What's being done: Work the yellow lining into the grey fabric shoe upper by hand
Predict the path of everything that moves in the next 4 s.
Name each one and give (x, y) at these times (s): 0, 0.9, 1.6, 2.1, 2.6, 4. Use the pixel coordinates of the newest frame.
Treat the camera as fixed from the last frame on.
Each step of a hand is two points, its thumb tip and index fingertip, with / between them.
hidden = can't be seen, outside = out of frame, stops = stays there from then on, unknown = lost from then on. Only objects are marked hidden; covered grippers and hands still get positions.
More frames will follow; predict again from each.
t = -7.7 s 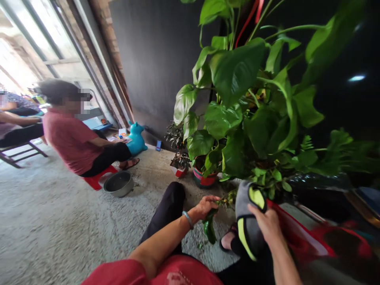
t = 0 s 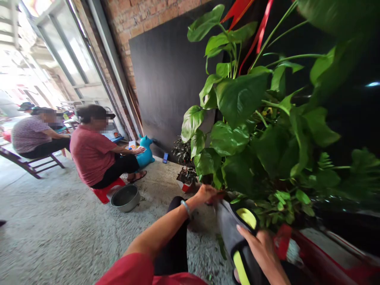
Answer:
grey fabric piece with yellow lining: (239, 236) hidden (278, 224) (266, 228) (345, 162) (228, 188)
left hand: (219, 190)/(216, 190) (227, 148)/(224, 156) (223, 167)/(220, 173) (239, 196)/(233, 197) (261, 169)/(271, 159) (209, 165)/(205, 168)

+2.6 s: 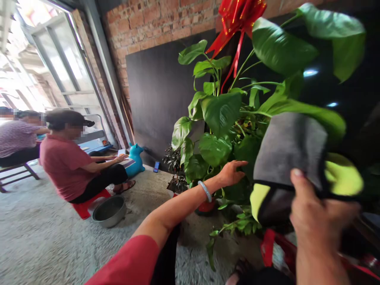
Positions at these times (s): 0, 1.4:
grey fabric piece with yellow lining: (297, 165) (213, 193)
left hand: (242, 174)/(250, 165) (197, 172)/(194, 175)
right hand: (283, 167)/(288, 168) (215, 189)/(218, 191)

